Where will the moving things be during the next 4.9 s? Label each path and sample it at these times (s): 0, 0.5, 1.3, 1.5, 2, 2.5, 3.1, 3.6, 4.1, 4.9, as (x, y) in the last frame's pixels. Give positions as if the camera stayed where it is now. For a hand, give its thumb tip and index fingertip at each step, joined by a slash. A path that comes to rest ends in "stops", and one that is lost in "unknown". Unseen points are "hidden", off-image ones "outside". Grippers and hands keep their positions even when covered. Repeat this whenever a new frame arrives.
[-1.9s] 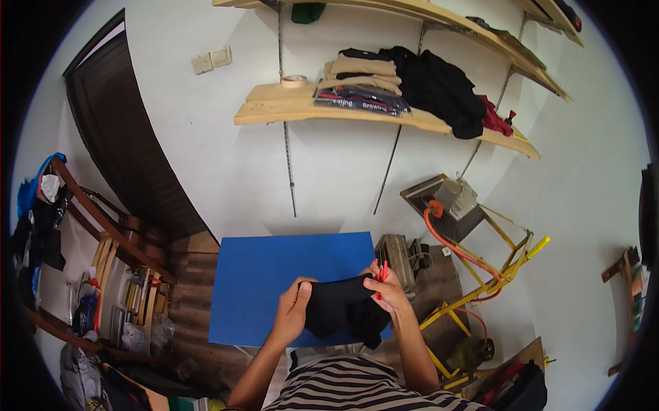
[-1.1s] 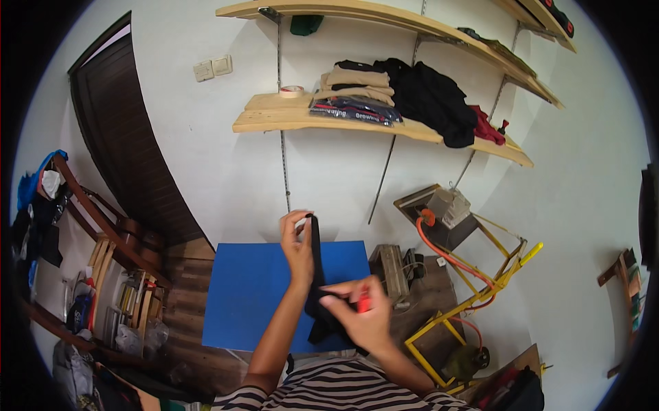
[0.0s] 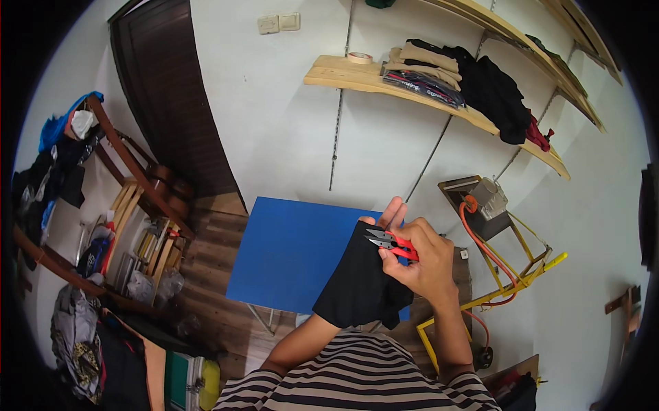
black garment: (358, 283) (363, 280) (367, 273) (364, 271) (367, 273) (363, 259) (363, 258) (363, 256) stops
red thread snips: (392, 244) (399, 260) (401, 261) (397, 263) (394, 273) (384, 274) (386, 273) (385, 268) (378, 270) (370, 277)
left hand: (368, 222)/(370, 224) (380, 224)/(387, 226) (394, 224)/(398, 212) (389, 217)/(394, 211) (398, 222)/(393, 199) (387, 223)/(381, 199) (365, 210)/(369, 202) (364, 205)/(365, 204) (354, 202)/(354, 202) (349, 200)/(351, 206)
right hand: (385, 250)/(397, 235) (385, 263)/(401, 251) (389, 265)/(401, 252) (387, 268)/(397, 254) (383, 277)/(398, 266) (375, 280)/(391, 270) (377, 279)/(392, 269) (377, 273)/(391, 264) (370, 274)/(386, 266) (364, 280)/(379, 274)

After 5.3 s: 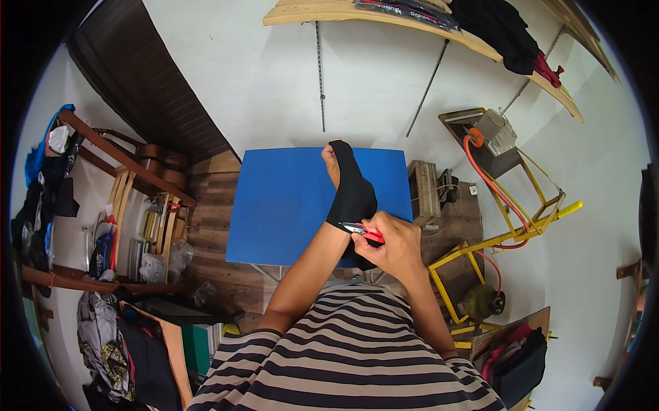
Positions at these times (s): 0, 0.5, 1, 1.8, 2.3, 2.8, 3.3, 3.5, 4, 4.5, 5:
black garment: (353, 200) (352, 193) (370, 224) (362, 197) (268, 111) (295, 126) (301, 116) (288, 123) (307, 189) (310, 203) (308, 199)
red thread snips: (364, 231) (387, 221) (416, 198) (366, 143) (370, 69) (533, 75) (526, 28) (471, 11) (430, 152) (365, 238) (347, 236)
left hand: (335, 138)/(338, 144) (350, 148)/(357, 140) (369, 175)/(370, 177) (340, 222)/(330, 202) (259, 129)/(254, 122) (243, 142)/(245, 131) (210, 101)/(215, 97) (228, 82)/(223, 75) (325, 262)/(326, 250) (313, 268)/(321, 264) (303, 266)/(309, 252)
right hand: (357, 234)/(373, 227) (371, 227)/(388, 216) (381, 204)/(393, 183) (334, 141)/(343, 146) (340, 56)/(354, 62) (521, 40)/(507, 51) (506, 9)/(503, 14) outside (416, 143)/(415, 147) (356, 232)/(357, 235) (340, 232)/(338, 231)

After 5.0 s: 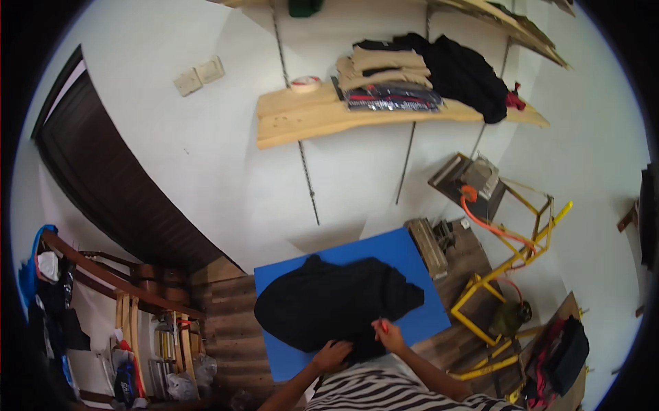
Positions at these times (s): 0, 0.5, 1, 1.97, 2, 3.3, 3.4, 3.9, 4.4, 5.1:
black garment: (335, 303) (331, 298) (344, 293) (343, 310) (342, 310) (349, 317) (346, 318) (338, 314) stops
red thread snips: (384, 326) (379, 319) (425, 278) (415, 262) (415, 262) (391, 275) (387, 277) (376, 294) (370, 312) (370, 315)
left hand: (349, 363)/(351, 349) (354, 313)/(354, 309) (351, 301)/(355, 292) (316, 319)/(326, 317) (317, 325)/(327, 322) (354, 316)/(370, 314) (350, 317)/(369, 311) (330, 319)/(349, 305) (331, 328)/(349, 310) (332, 328)/(351, 316)
right hand: (376, 325)/(374, 325) (367, 319)/(370, 321) (409, 288)/(410, 282) (391, 273)/(392, 267) (390, 273)/(392, 266) (364, 295)/(368, 291) (361, 297)/(365, 291) (372, 304)/(378, 294) (366, 318)/(373, 306) (369, 321)/(375, 313)

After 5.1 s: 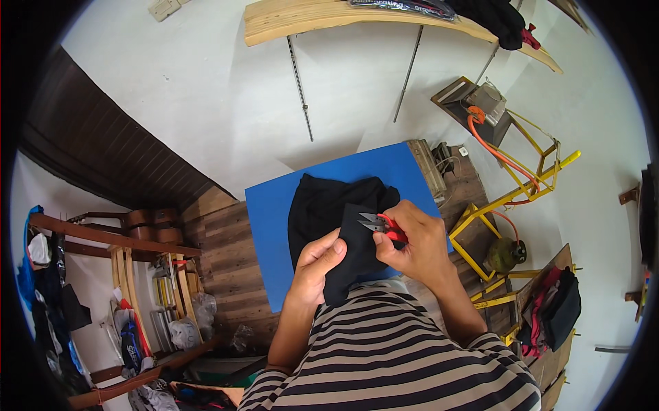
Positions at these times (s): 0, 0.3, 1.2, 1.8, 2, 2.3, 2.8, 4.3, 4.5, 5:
black garment: (344, 226) (340, 227) (340, 223) (341, 229) (339, 230) (339, 230) (339, 228) (345, 238) (340, 242) (331, 235)
red thread snips: (383, 225) (377, 232) (394, 204) (379, 208) (366, 229) (369, 226) (368, 224) (410, 168) (390, 169) (363, 211)
left hand: (338, 242)/(359, 228) (332, 240)/(359, 224) (330, 230)/(331, 234) (330, 229)/(346, 226) (326, 228)/(345, 226) (328, 229)/(347, 230) (328, 226)/(344, 230) (317, 300)/(339, 287) (291, 284)/(327, 239) (283, 266)/(308, 215)
right hand: (381, 233)/(388, 223) (371, 238)/(384, 230) (365, 214)/(389, 214) (367, 224)/(381, 213) (359, 239)/(371, 226) (361, 233)/(377, 227) (359, 232)/(376, 225) (379, 180)/(400, 177) (364, 176)/(381, 176) (356, 221)/(370, 200)

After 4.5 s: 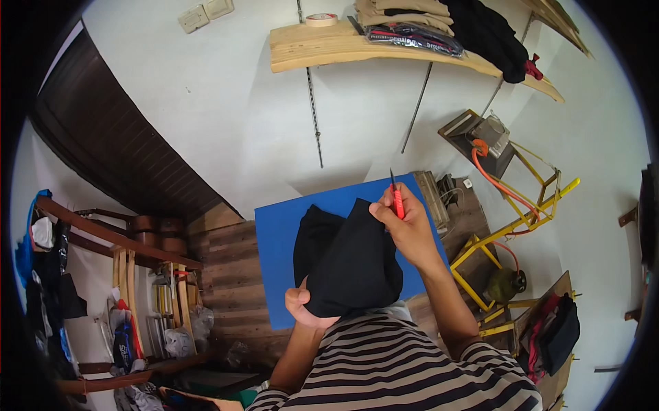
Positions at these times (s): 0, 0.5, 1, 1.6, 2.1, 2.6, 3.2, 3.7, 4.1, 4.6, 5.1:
red thread snips: (396, 198) (370, 235) (370, 237) (369, 245) (367, 255) (371, 252) (374, 249) (369, 258) (362, 271) (386, 260) (383, 258)
left hand: (298, 298)/(335, 259) (293, 281)/(319, 236) (287, 284)/(333, 235) unknown
right hand: (373, 204)/(388, 204) (363, 245)/(378, 225) (362, 244)/(382, 232) (362, 252)/(379, 240) (358, 262)/(377, 250) (349, 269)/(377, 243) (357, 259)/(381, 235) (357, 265)/(378, 252) (354, 279)/(369, 263) (356, 279)/(390, 245) (354, 274)/(386, 241)

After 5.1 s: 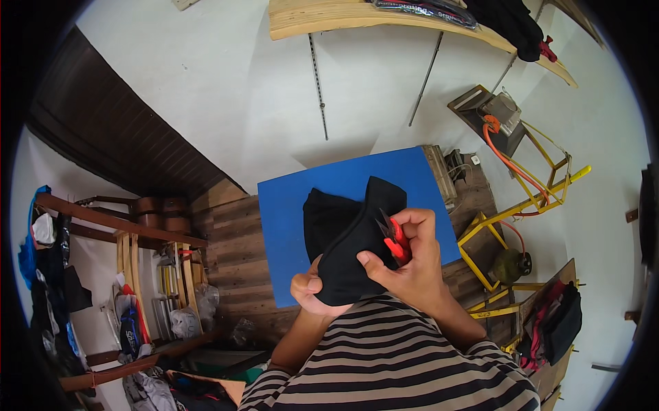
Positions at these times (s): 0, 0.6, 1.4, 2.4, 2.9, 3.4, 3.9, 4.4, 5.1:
black garment: (350, 241) (368, 235) (371, 234) (349, 230) (347, 231) (349, 235) stops
red thread snips: (393, 236) (443, 182) (445, 174) (379, 242) (386, 244) (382, 251) (392, 253) (386, 252) (384, 260)
left hand: (308, 283)/(352, 234) (311, 228)/(352, 212) (384, 263)/(389, 242) (331, 268)/(363, 233) (333, 270)/(362, 233) (335, 276)/(366, 239) (334, 278)/(366, 237) (332, 279)/(365, 237) (338, 270)/(366, 227)
right hand: (362, 253)/(397, 218) (417, 183)/(424, 189) (418, 176)/(423, 186) (370, 251)/(384, 232) (374, 249)/(394, 232) (372, 256)/(389, 241) (381, 256)/(399, 243) (376, 258)/(394, 243) (374, 267)/(391, 252)

